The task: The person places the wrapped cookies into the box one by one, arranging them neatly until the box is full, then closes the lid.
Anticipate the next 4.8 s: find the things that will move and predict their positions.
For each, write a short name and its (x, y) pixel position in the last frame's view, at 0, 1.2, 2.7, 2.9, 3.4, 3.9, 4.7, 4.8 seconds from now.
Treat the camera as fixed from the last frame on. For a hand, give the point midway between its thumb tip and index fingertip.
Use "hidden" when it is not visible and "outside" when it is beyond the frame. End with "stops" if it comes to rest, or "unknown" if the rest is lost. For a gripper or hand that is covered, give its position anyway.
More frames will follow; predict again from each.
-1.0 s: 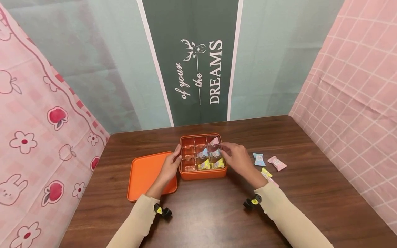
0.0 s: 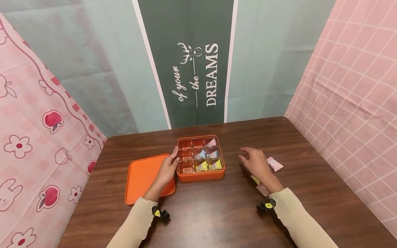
blue wrapped cookie: hidden (252, 159) (251, 158) (251, 158) (246, 155) (240, 153) (228, 146) (226, 146)
right hand: (245, 154) (257, 158) (259, 160) (259, 159) (254, 157) (247, 154) (233, 148) (231, 148)

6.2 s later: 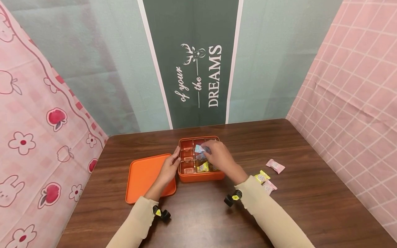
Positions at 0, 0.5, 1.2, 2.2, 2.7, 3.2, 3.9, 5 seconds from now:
blue wrapped cookie: (201, 149) (193, 151) (188, 153) (186, 156) (187, 157) stops
right hand: (206, 151) (197, 152) (191, 154) (190, 156) (189, 158) (189, 159) (203, 164) (229, 170)

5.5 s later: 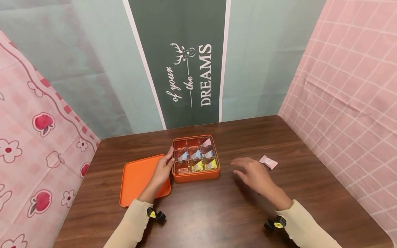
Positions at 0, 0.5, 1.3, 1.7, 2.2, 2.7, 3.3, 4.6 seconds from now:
yellow wrapped cookie: (254, 174) (254, 174) (254, 174) (253, 175) (252, 175) (252, 176) (249, 178) (246, 177)
right hand: (237, 169) (247, 169) (255, 171) (256, 173) (255, 172) (256, 177) stops

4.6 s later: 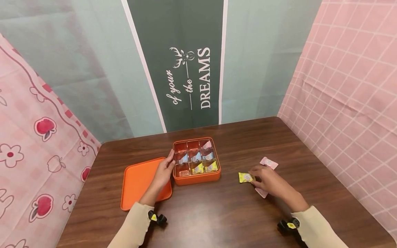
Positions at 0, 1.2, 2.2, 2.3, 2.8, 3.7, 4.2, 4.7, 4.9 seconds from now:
yellow wrapped cookie: (246, 178) (240, 173) (230, 167) (228, 165) (218, 163) (204, 166) (196, 163) (190, 162) (187, 162)
right hand: (256, 180) (249, 176) (239, 170) (236, 169) (226, 165) (210, 167) (201, 166) (195, 163) (193, 164)

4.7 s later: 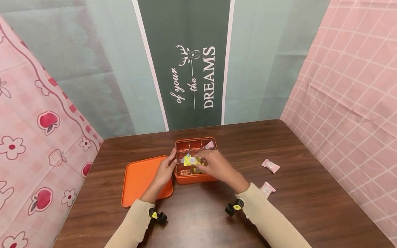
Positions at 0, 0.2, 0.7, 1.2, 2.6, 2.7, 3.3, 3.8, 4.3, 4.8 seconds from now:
yellow wrapped cookie: (192, 161) (189, 161) (189, 161) (186, 165) (184, 169) stops
right hand: (197, 163) (195, 163) (194, 163) (191, 167) (189, 171) (188, 172) (188, 172) (189, 173) (189, 168) (199, 165)

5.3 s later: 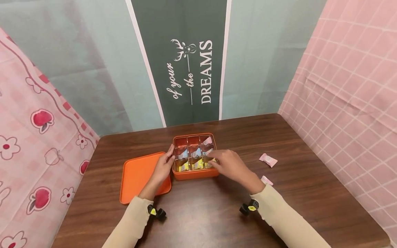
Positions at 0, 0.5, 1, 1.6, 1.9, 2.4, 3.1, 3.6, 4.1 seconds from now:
pink wrapped cookie: (267, 181) (267, 181) (267, 181) (267, 181) (267, 181) (261, 188) (262, 189) stops
right hand: (212, 161) (224, 164) (236, 171) (252, 177) (259, 181) (267, 186) (269, 190) stops

